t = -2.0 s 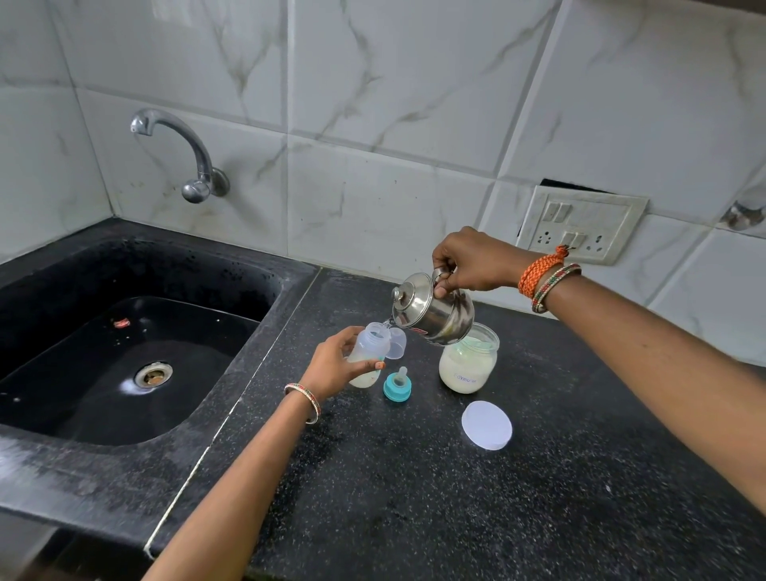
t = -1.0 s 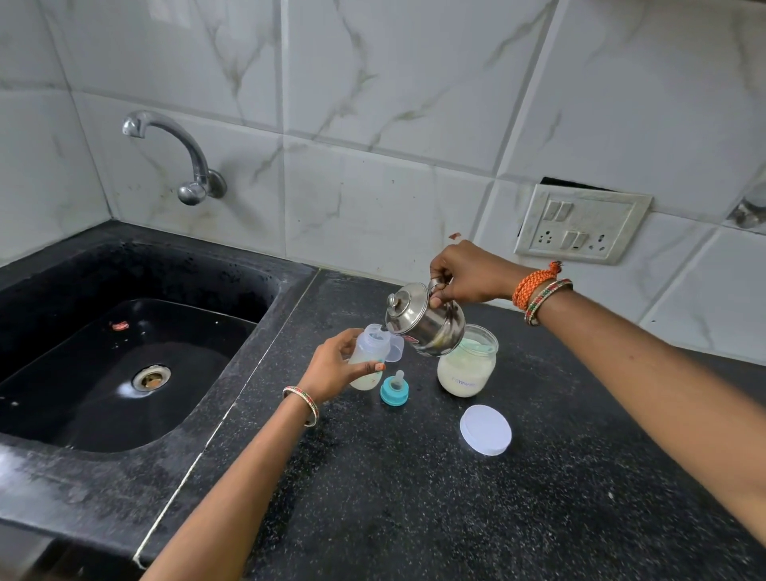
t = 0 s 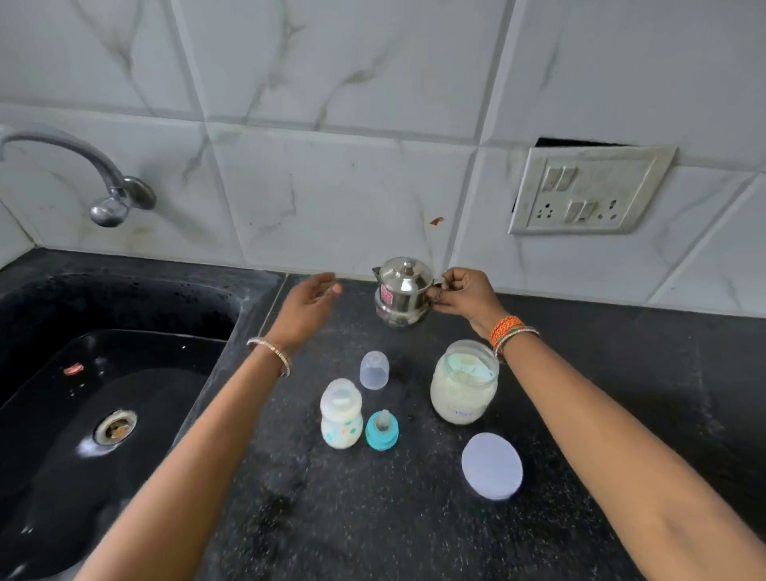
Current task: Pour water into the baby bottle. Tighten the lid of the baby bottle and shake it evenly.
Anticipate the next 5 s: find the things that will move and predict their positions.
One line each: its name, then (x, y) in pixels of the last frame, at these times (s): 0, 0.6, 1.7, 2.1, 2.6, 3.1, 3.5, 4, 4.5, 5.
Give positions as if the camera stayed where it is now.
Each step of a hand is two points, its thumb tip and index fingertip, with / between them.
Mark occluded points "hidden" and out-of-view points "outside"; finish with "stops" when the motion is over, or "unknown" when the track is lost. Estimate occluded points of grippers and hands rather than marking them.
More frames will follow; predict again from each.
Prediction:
small steel pot: (402, 292) (403, 283) (395, 314) stops
baby bottle: (341, 414) (341, 414) (348, 411) (345, 410) (349, 412) (349, 412) (336, 412) (358, 401) (303, 388) (312, 378)
teal bottle ring with nipple: (382, 430) (382, 430) (338, 391) (334, 392) (336, 394) (341, 400) (346, 382) (373, 383) (311, 353) (322, 347)
clear bottle cap: (375, 370) (375, 370) hidden hidden hidden hidden hidden hidden (376, 367) (342, 316)
left hand: (339, 286)/(335, 276) (379, 272)/(381, 273) (356, 422)/(346, 383) (350, 422)/(341, 385) (355, 427)/(345, 388) (356, 425)/(349, 393) (355, 430)/(356, 396) (379, 413)/(365, 393) (328, 384)/(309, 372) (336, 376)/(321, 357)
right hand: (427, 296)/(443, 291) (430, 285)/(433, 276) (349, 387)/(331, 367) (315, 387)/(351, 367) (340, 396)/(328, 378) (317, 390)/(340, 363) (345, 403)/(340, 365) (367, 367)/(392, 391) (365, 359)/(384, 322) (343, 312)/(338, 296)

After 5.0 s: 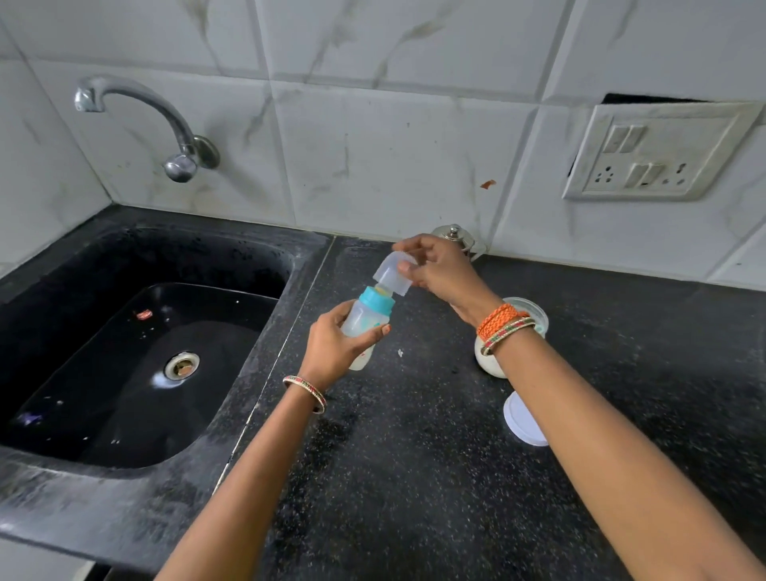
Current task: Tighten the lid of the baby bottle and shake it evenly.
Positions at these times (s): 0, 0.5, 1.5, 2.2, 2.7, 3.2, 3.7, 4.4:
baby bottle: (363, 332) (386, 332) (435, 356) (606, 197) (464, 304) (447, 309) (465, 292) (459, 320)
teal bottle ring with nipple: (377, 300) (401, 297) (438, 308) (718, 201) (491, 248) (485, 252) (509, 238) (493, 270)
clear bottle cap: (396, 272) (408, 284) (439, 286) (751, 206) (501, 222) (503, 228) (530, 217) (512, 249)
left hand: (390, 327)/(375, 310) (416, 327)/(396, 310) (433, 327)/(453, 328) (382, 288)/(394, 279) (377, 295)/(397, 283) (401, 289)/(426, 305) (449, 314)/(445, 287) (366, 304)/(384, 300)
right hand: (398, 266)/(394, 251) (405, 279)/(406, 262) (407, 367)/(463, 264) (655, 168)/(731, 172) (455, 266)/(518, 192) (451, 267)/(538, 194) (468, 275)/(533, 188) (459, 302)/(520, 224)

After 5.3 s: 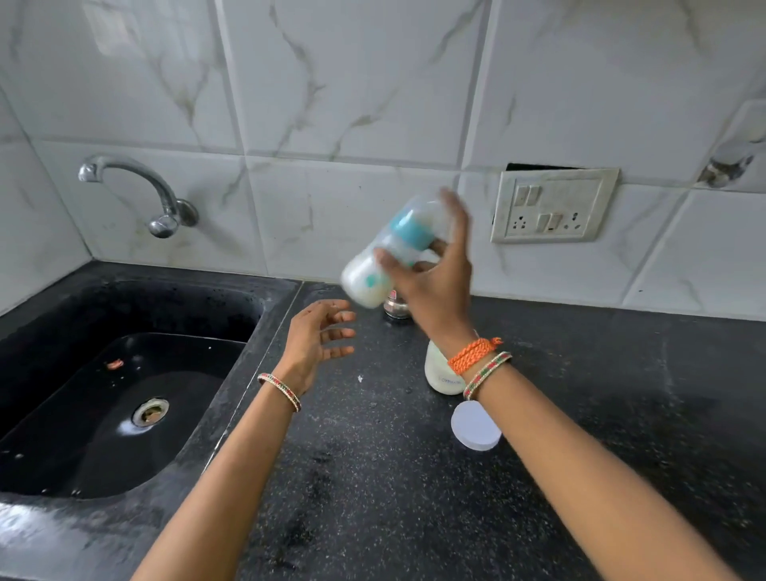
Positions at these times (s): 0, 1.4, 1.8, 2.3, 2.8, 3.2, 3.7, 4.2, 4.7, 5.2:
baby bottle: (377, 270) (394, 257) (437, 235) (394, 282) (390, 291) (468, 224) (411, 296) (405, 303) (439, 235) (390, 329)
teal bottle ring with nipple: (412, 230) (433, 222) (489, 236) (433, 247) (425, 255) (520, 216) (446, 257) (426, 250) (493, 215) (400, 283)
clear bottle cap: (429, 213) (453, 213) (514, 235) (451, 231) (439, 239) (545, 214) (461, 244) (436, 228) (519, 210) (405, 264)
left hand: (332, 307)/(348, 306) (335, 282)/(367, 284) (331, 302)/(351, 303) (350, 292)/(375, 302) (378, 309)/(370, 285) (360, 316)/(359, 296) (347, 313)/(355, 299) (356, 308)/(365, 296) (359, 306)/(373, 297) (377, 313)/(397, 317)
right hand: (386, 247)/(448, 193) (405, 221)/(457, 189) (441, 224)/(497, 216) (402, 254)/(445, 215) (396, 258)/(454, 212) (475, 211)/(523, 205) (419, 263)/(453, 240) (410, 268)/(438, 212) (453, 221)/(495, 196) (383, 302)/(394, 266)

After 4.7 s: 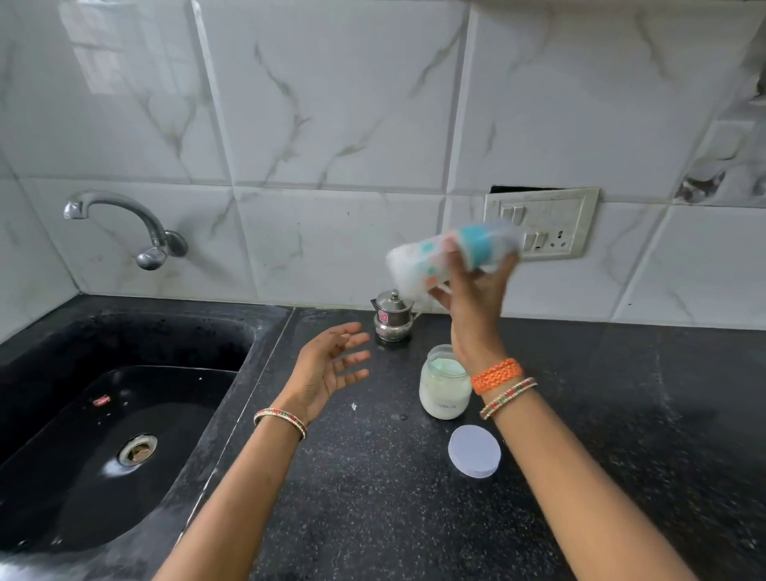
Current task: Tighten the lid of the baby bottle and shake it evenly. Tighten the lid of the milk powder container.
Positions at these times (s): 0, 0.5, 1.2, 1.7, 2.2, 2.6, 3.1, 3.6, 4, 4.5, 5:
baby bottle: (424, 265) (379, 359) (348, 330) (356, 392) (358, 405) stops
teal bottle ring with nipple: (475, 244) (388, 313) (348, 306) (354, 359) (358, 380) stops
clear bottle cap: (500, 238) (391, 294) (348, 292) (354, 343) (359, 365) stops
milk powder jar: (445, 382) (445, 382) (445, 382) (445, 382) (445, 382) (445, 382) (445, 382) (444, 389) (444, 391) (444, 396) (462, 326)
round white jar lid: (474, 450) (474, 450) (474, 450) (474, 450) (474, 450) (430, 444) (458, 355) (440, 362) (441, 363) (433, 361) (467, 299)
left hand: (348, 337)/(361, 327) (365, 344)/(387, 347) (309, 355)/(311, 345) (329, 364)/(334, 354) (323, 357)/(329, 347) (393, 394)/(401, 393) (423, 418)/(420, 384) (457, 392)/(437, 363) (457, 394)/(435, 361) (457, 400)/(437, 366) (444, 369)/(417, 332)
right hand: (436, 251)/(476, 225) (370, 333)/(381, 296) (339, 319)/(342, 286) (343, 369)/(347, 340) (429, 417)/(442, 417) (423, 462)/(450, 435) (448, 369)/(452, 323) (420, 352)/(449, 348) (437, 383)/(422, 356) (421, 360)/(438, 351) (449, 314)/(469, 292)

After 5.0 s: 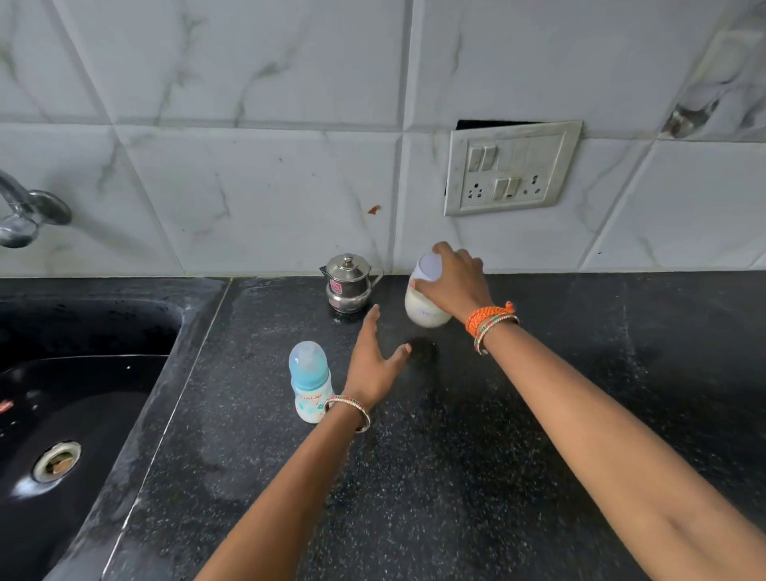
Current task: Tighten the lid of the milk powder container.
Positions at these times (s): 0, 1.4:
baby bottle: (312, 399) (364, 394)
teal bottle ring with nipple: (309, 373) (367, 368)
clear bottle cap: (308, 357) (368, 350)
left hand: (410, 347)/(376, 305) (300, 409)/(313, 397)
right hand: (413, 282)/(435, 254) (350, 394)/(367, 346)

